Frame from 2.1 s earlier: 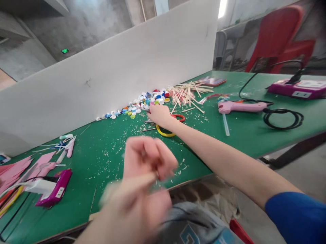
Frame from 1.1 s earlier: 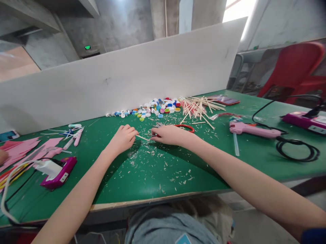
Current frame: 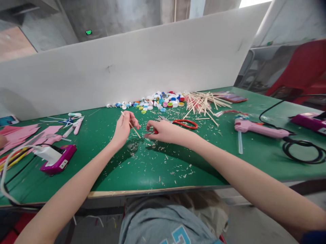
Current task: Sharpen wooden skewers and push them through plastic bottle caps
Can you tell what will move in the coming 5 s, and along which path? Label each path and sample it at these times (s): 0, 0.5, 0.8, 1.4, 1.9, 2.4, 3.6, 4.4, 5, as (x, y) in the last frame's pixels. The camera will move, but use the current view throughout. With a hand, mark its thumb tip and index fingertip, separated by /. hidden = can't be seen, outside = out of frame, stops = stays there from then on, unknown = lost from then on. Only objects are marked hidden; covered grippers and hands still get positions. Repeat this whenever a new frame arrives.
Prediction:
dark flat-bladed knife: (151, 134) (165, 113) (146, 124) (145, 136) (144, 138) (144, 140) (144, 144) (145, 141) (145, 140)
left hand: (130, 112)/(134, 118) (130, 113)/(135, 120) (130, 113)/(134, 121) (134, 116)/(136, 124) (132, 114)/(132, 127) stops
right hand: (145, 136)/(148, 131) (156, 104)/(157, 113) (141, 130)/(145, 131) (148, 137)/(141, 134) (151, 139)/(142, 135) (153, 141)/(143, 138) (154, 145)/(146, 141) (154, 142)/(146, 138) (155, 141)/(146, 137)

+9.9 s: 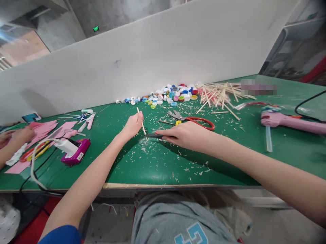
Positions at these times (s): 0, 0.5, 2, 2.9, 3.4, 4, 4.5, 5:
right hand: (166, 136)/(156, 133) (166, 137)/(158, 135) (167, 137)/(158, 134) (167, 138)/(158, 135) (167, 139)/(158, 136) (166, 141)/(156, 137) (165, 142)/(155, 139) (163, 143)/(153, 139)

